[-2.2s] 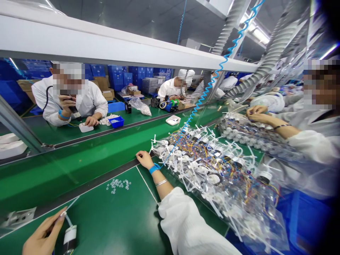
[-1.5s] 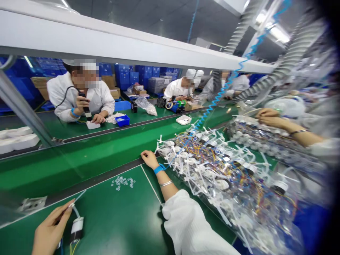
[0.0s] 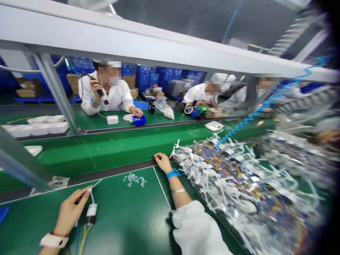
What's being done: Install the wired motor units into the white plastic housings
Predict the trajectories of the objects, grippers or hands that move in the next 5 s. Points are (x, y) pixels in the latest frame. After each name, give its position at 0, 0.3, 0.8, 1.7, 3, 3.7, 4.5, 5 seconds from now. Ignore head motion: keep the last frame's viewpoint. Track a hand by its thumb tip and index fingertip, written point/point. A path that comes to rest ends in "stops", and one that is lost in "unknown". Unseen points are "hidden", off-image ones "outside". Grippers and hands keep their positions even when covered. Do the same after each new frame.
right hand: (156, 157)/(154, 158) (156, 157)/(154, 157) (156, 157)/(154, 157) (156, 157)/(154, 157) (156, 157)/(154, 157) (156, 157)/(154, 157) (156, 157)/(154, 157) (164, 146)/(166, 141)

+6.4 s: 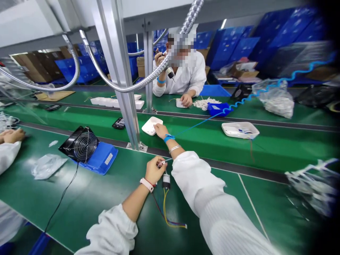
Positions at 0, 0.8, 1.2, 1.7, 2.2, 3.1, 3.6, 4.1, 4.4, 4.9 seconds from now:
wired motor unit with white tubing: (166, 181) (153, 151) (178, 156) (212, 182) (193, 208) (190, 187) (220, 184) (200, 182) (204, 184) (191, 191)
white plastic housing: (151, 126) (191, 211) (194, 215) stops
left hand: (166, 165)/(165, 163) (158, 140)/(153, 138) (188, 147)/(179, 143) (224, 181)/(208, 175) (175, 210)/(177, 207) (179, 189)/(181, 184) (222, 183)/(224, 178) (196, 180)/(196, 177) (198, 186)/(200, 182) (172, 186)/(173, 181)
right hand: (153, 126)/(153, 129) (202, 227)/(198, 218) (206, 198)/(203, 182) (203, 188)/(196, 170) (200, 218)/(190, 196) (195, 184)/(193, 174) (221, 172)/(211, 172) (216, 187)/(213, 182) (217, 188)/(213, 179) (197, 197)/(195, 189)

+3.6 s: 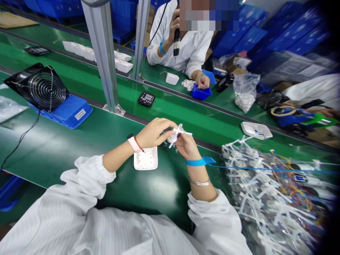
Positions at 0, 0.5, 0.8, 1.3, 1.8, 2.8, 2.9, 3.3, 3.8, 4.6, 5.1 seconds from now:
wired motor unit with white tubing: (175, 137) (162, 137) (164, 138) (153, 144) (148, 139) (152, 139) (151, 139) (151, 140) (150, 140) (154, 142) (155, 142)
left hand: (175, 133)/(178, 131) (158, 133)/(159, 132) (158, 136)/(160, 135) (139, 139)/(141, 136) (137, 133)/(140, 132) (146, 137)/(148, 136) (145, 137)/(148, 135) (145, 138)/(148, 136) (145, 139)/(148, 137) (149, 141)/(152, 139) (148, 141)/(152, 139)
right hand: (179, 130)/(173, 132) (172, 142)/(171, 139) (173, 142)/(172, 137) (156, 148)/(157, 143) (151, 145)/(150, 143) (155, 146)/(153, 144) (154, 145)/(152, 144) (153, 145)/(151, 144) (152, 147)/(150, 145) (157, 148)/(155, 147) (159, 149)/(154, 147)

